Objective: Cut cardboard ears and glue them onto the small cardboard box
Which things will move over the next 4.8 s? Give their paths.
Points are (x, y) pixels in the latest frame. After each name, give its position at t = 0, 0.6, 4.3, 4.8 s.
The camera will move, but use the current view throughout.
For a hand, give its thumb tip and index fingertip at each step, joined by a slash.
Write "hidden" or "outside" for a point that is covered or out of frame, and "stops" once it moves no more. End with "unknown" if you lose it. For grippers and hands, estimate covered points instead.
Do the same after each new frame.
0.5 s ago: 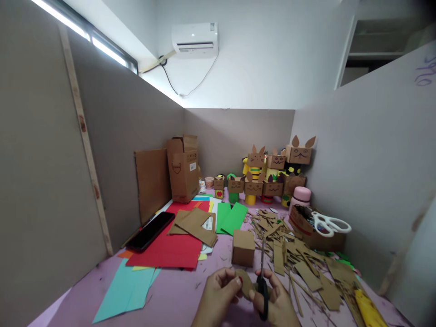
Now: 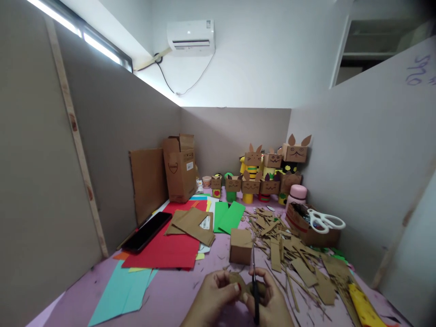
black-handled scissors: (255, 291) (263, 281) hidden hidden
small cardboard ear cutout: (240, 285) (229, 271) stops
left hand: (243, 288)/(240, 294) (232, 268)/(231, 277) (230, 273)/(227, 282) (232, 272)/(228, 280)
right hand: (236, 294)/(250, 276) (254, 272)/(253, 272) unknown

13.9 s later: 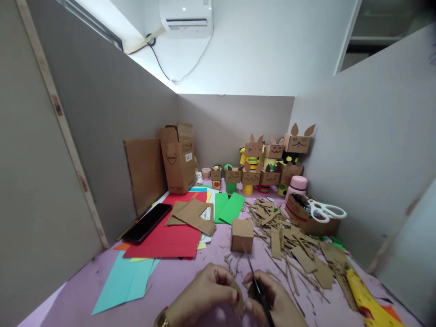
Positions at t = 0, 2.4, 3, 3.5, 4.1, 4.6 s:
black-handled scissors: (256, 284) (254, 296) (255, 287) (260, 286) (264, 277) (251, 293)
small cardboard ear cutout: (238, 298) (233, 287) (244, 298) (245, 287) (247, 280) (244, 296)
left hand: (234, 303)/(243, 308) (230, 293)/(239, 297) (237, 309)/(248, 311) (250, 300)/(249, 285) (248, 290)/(241, 288) (239, 309)/(238, 314)
right hand: (240, 308)/(245, 288) (244, 316)/(247, 304) (237, 311)/(246, 290) (242, 294)/(250, 283) (250, 287)/(254, 271) (254, 310)/(240, 290)

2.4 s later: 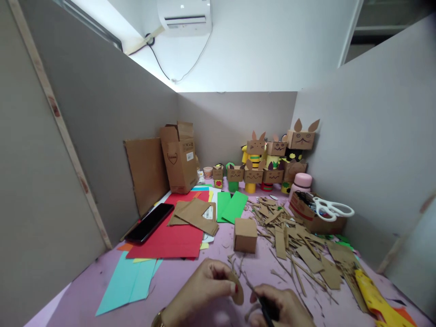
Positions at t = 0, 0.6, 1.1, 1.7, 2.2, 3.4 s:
black-handled scissors: (259, 298) (260, 288) (264, 288) (269, 278) (255, 294) (279, 273)
small cardboard ear cutout: (236, 289) (248, 300) (249, 289) (251, 281) (248, 298) (253, 279)
left hand: (233, 295)/(243, 299) (241, 311)/(252, 314) (254, 302)/(253, 286) (252, 291)/(245, 289) (243, 311)/(242, 317) (257, 281)/(257, 292)
right hand: (249, 319)/(251, 306) (242, 314)/(250, 291) (247, 296)/(254, 285) (255, 288)/(258, 272) (258, 312)/(244, 291) (257, 281)/(267, 266)

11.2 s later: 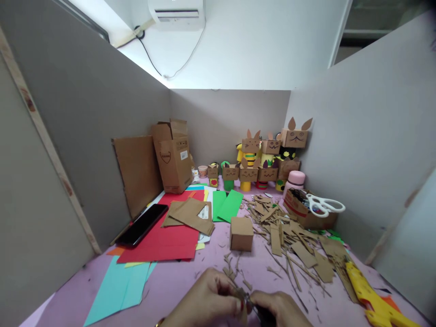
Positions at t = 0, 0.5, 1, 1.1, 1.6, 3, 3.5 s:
black-handled scissors: (255, 304) (254, 307) (261, 294) (265, 286) (260, 285) (264, 321) (264, 321)
small cardboard ear cutout: (243, 305) (241, 308) (238, 303) (238, 297) (245, 285) (251, 286) (248, 278)
left hand: (238, 313)/(247, 318) (237, 316)/(247, 326) (235, 310)/(245, 319) (236, 302)/(243, 310) (248, 283)/(246, 293) (256, 287)/(254, 298) (252, 277)/(250, 283)
right hand: outside outside (247, 320)/(253, 310) (248, 305)/(251, 293) (244, 290)/(253, 294) (254, 282)/(260, 297) (254, 277)/(255, 297)

